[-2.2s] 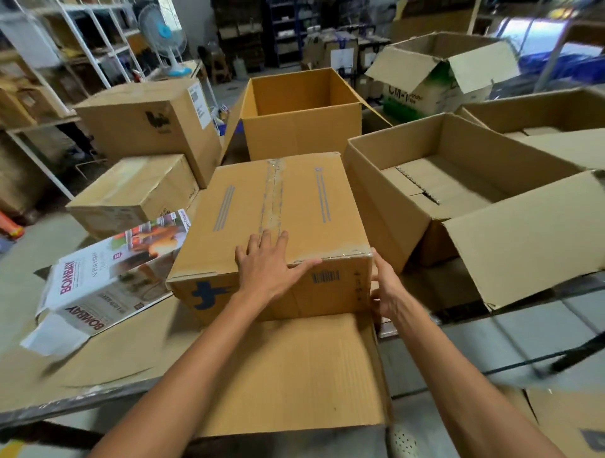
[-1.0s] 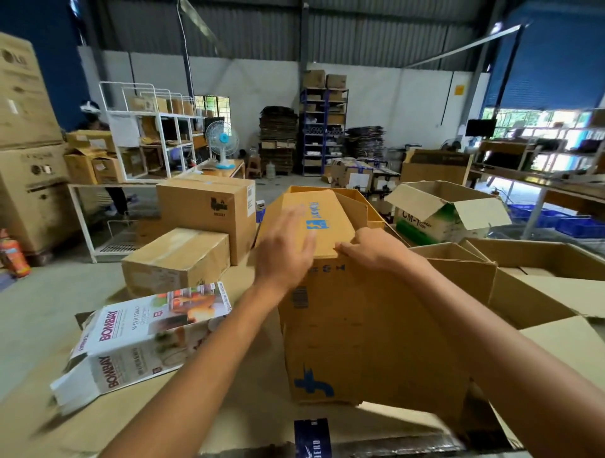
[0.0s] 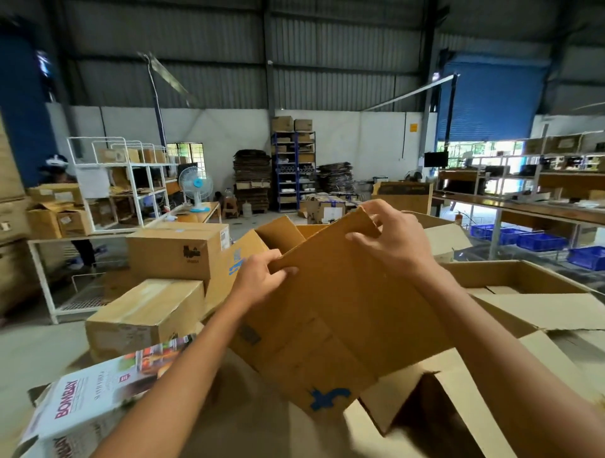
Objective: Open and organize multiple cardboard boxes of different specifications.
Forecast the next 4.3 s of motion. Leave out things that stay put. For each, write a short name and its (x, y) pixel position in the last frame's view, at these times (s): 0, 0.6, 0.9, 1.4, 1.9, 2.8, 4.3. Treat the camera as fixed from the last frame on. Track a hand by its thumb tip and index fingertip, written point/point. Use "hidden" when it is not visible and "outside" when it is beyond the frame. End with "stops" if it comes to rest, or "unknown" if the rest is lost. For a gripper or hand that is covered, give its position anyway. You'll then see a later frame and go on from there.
brown Flipkart cardboard box: (317, 307) (305, 345) (295, 375) (290, 378) (282, 378) (289, 382) (284, 348)
left hand: (298, 266)/(292, 266) (239, 294)/(247, 309) (210, 337)/(208, 342) (194, 329)/(184, 331) (245, 408)/(252, 400) (274, 403)/(264, 383) (259, 307)/(247, 296)
right hand: (345, 232)/(357, 208) (289, 280)/(306, 277) (284, 303)/(301, 301) (290, 310)/(306, 308) (312, 400)/(326, 389) (308, 416)/(315, 379) (308, 310)/(309, 293)

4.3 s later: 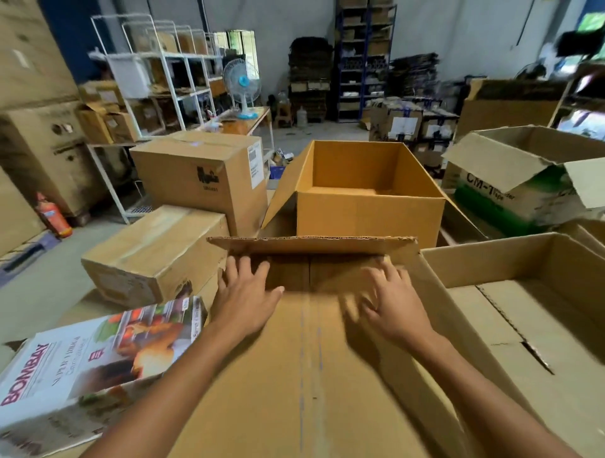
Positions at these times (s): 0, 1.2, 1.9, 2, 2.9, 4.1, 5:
brown Flipkart cardboard box: (312, 354) (319, 351) (309, 451) (308, 457) outside (340, 451) outside
left hand: (281, 283)/(266, 260) (264, 275)/(251, 273) (259, 330)/(243, 301) (257, 353)/(241, 320) (316, 386)/(302, 340) (427, 387)/(409, 358) (235, 396)/(215, 371)
right hand: (358, 297)/(363, 267) (363, 289)/(378, 273) (359, 342)/(378, 324) (349, 371)/(374, 344) (455, 360)/(447, 338) (450, 414)/(441, 432) (423, 423)/(419, 392)

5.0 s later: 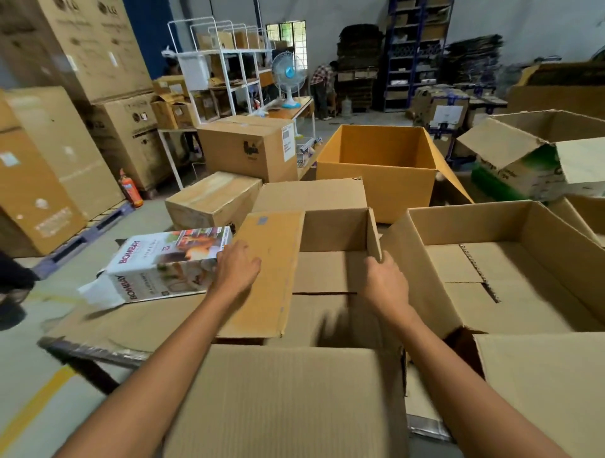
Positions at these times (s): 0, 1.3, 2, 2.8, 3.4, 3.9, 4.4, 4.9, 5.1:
brown Flipkart cardboard box: (307, 288) (331, 280) (377, 272) (357, 283) (363, 291) (347, 286) stops
white and maroon Bombay container box: (168, 264) (168, 264) (168, 264) (168, 264) (168, 264) (168, 264) (168, 264) (174, 260) (189, 263)
left hand: (259, 260)/(249, 250) (149, 233)/(160, 231) (219, 266)/(223, 268) (212, 288)/(217, 280) (227, 322)/(237, 328) (98, 340)/(114, 320) (43, 335)/(55, 317) (86, 255)/(91, 246) (111, 233)/(119, 231)
right hand: (364, 281)/(366, 268) (180, 279)/(194, 287) (227, 251)/(229, 249) (220, 292)/(234, 290) (249, 335)/(259, 352) (125, 350)/(148, 330) (78, 342)/(99, 326) (115, 261)/(134, 247) (127, 257)/(144, 247)

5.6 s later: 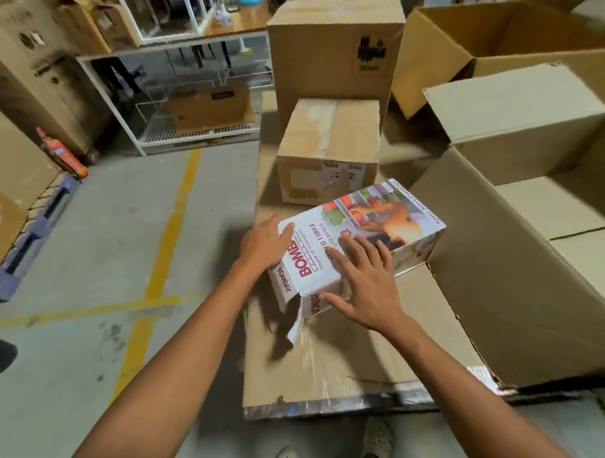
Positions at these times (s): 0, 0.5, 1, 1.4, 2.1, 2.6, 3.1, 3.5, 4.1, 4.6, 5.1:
white and maroon Bombay container box: (354, 241) (336, 239) (371, 269) (373, 272) (371, 275) (376, 281) (365, 274) (365, 285) stops
left hand: (290, 223)/(281, 227) (262, 156)/(270, 172) (309, 158)/(325, 125) (323, 153)/(326, 129) (375, 185)/(385, 160) (358, 177)/(367, 163) (291, 165)/(297, 149) (86, 345)/(95, 272) (70, 394)/(86, 354) (90, 330)/(103, 304) (156, 210)/(161, 191)
right hand: (318, 290)/(330, 249) (353, 245)/(370, 215) (495, 236)/(463, 223) outside/(565, 221) (380, 221)/(427, 180) (393, 219)/(425, 197) (405, 246)/(432, 207) outside/(186, 385) (100, 402)/(143, 357) (107, 341)/(144, 311) (183, 228)/(211, 207)

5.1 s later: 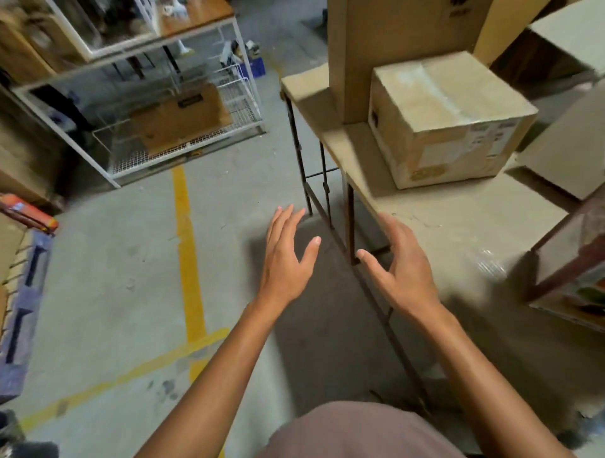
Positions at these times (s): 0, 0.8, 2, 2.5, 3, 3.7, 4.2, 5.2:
small taped Pico cardboard box: (446, 121) (424, 111) (448, 131) (423, 139) (450, 135) (465, 153) (423, 135) (425, 164)
left hand: (315, 235)/(302, 210) (413, 57)/(418, 48) (414, 76)/(405, 60) (387, 90)/(377, 70) (398, 50)/(410, 71) (496, 53)/(485, 63) (416, 32)/(415, 46) (416, 138)/(428, 140)
right hand: (361, 248)/(381, 213) (447, 94)/(504, 70) (469, 120)/(512, 133) (434, 137)/(518, 140) (469, 132)/(536, 141) (536, 82)/(596, 107) (469, 86)/(508, 97) (457, 144)/(490, 150)

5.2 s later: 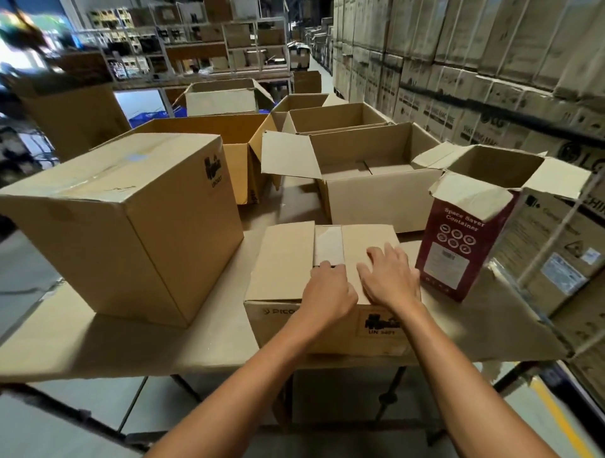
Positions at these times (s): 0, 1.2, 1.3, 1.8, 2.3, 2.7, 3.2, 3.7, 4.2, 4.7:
small taped Pico cardboard box: (326, 288) (305, 294) (301, 294) (299, 293) (303, 294) (306, 294) (305, 300) (305, 292) (303, 291) (304, 314)
left hand: (346, 279)/(343, 272) (236, 263)/(237, 274) (229, 264)/(231, 275) (226, 263)/(231, 272) (282, 280)/(276, 230) (269, 230)/(272, 223) (262, 221)/(257, 239) (263, 218)/(261, 222) (291, 266)/(280, 265) (299, 268)/(279, 261)
right hand: (362, 259)/(371, 247) (349, 237)/(356, 230) (380, 218)/(378, 212) (369, 256)/(361, 273) (356, 274)/(344, 238) (353, 231)/(354, 215) (342, 237)/(337, 233) (341, 223)/(337, 216) (318, 288)/(328, 259) (346, 264)/(343, 253)

